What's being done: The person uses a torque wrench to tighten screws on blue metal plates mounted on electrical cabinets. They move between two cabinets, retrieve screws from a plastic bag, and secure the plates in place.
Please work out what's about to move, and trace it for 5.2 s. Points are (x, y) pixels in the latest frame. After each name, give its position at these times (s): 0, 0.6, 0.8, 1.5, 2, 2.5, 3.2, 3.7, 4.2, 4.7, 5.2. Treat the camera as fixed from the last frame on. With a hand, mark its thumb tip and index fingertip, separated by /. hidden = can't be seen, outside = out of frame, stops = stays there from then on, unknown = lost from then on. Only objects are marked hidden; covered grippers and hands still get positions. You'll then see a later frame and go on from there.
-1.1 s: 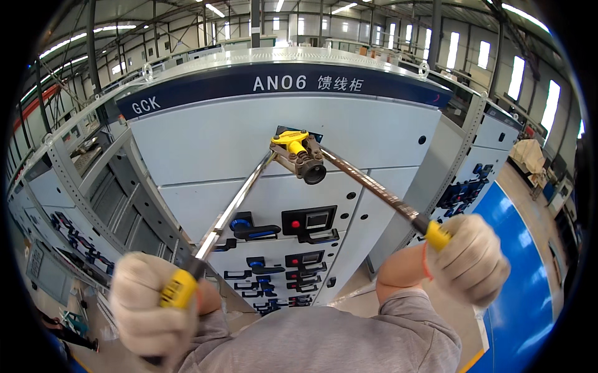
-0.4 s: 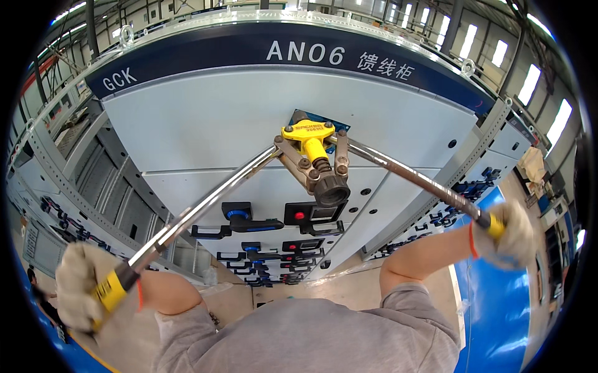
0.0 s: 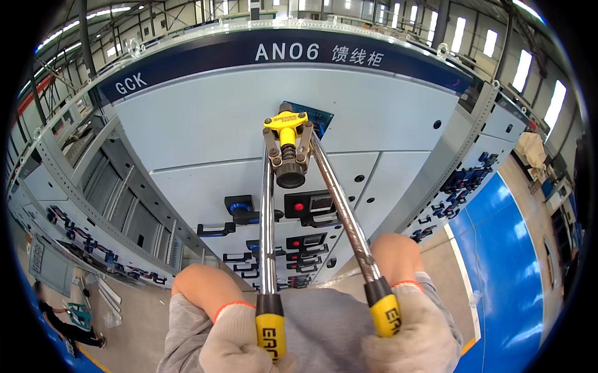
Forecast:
yellow two-handled rivet gun: (290, 168) (280, 181) (303, 179) (312, 170) (347, 190) (368, 199) (370, 250) (364, 252) (347, 248) (348, 230) (367, 239)
blue metal nameplate: (308, 122) (308, 122) (308, 122) (271, 121) (279, 126) stops
left hand: (264, 350)/(263, 364) (299, 352)/(290, 354) (344, 358)/(339, 358) (259, 121)/(287, 133) (272, 115)/(301, 115) (293, 155)/(316, 165) (359, 261)/(347, 256) (272, 245)/(264, 243) (343, 266)/(332, 272) (331, 260)/(322, 269) (300, 260)/(284, 261)
right hand: outside/(368, 370) (375, 306)/(363, 250) (380, 251)/(300, 217) (419, 213)/(309, 189) (427, 235)/(336, 211) (417, 265)/(356, 213) (364, 271)/(359, 272) (436, 250)/(438, 251) (357, 265)/(354, 269) (361, 261)/(353, 270) (430, 253)/(434, 251)

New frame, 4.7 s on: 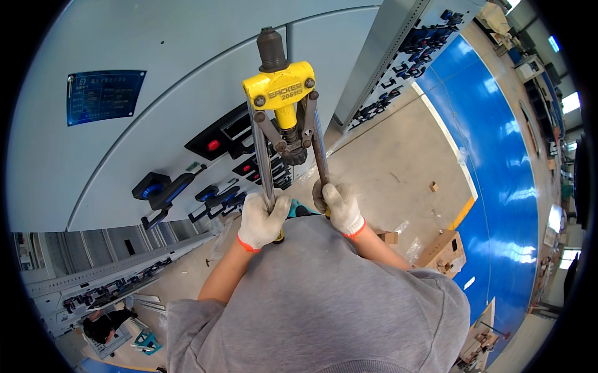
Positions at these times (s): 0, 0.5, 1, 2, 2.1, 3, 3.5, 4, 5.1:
yellow two-handled rivet gun: (292, 147) (323, 154) (362, 215) (289, 154) (290, 148) (398, 164) (370, 255) (370, 268) (371, 268)
left hand: (284, 198)/(279, 212) (247, 210)/(231, 220) (242, 250)/(230, 248) (276, 204)/(272, 216) (283, 202)/(275, 212) (262, 236)/(265, 232) (272, 240)/(275, 239) (289, 225)/(285, 227) (249, 304)/(250, 305)
right hand: (324, 184)/(318, 197) (418, 153)/(423, 151) (464, 175)/(486, 170) (332, 211)/(336, 206) (322, 211)/(326, 211) (395, 155)/(397, 163) (365, 257)/(366, 264) (365, 269)/(361, 277) (368, 269)/(368, 275)

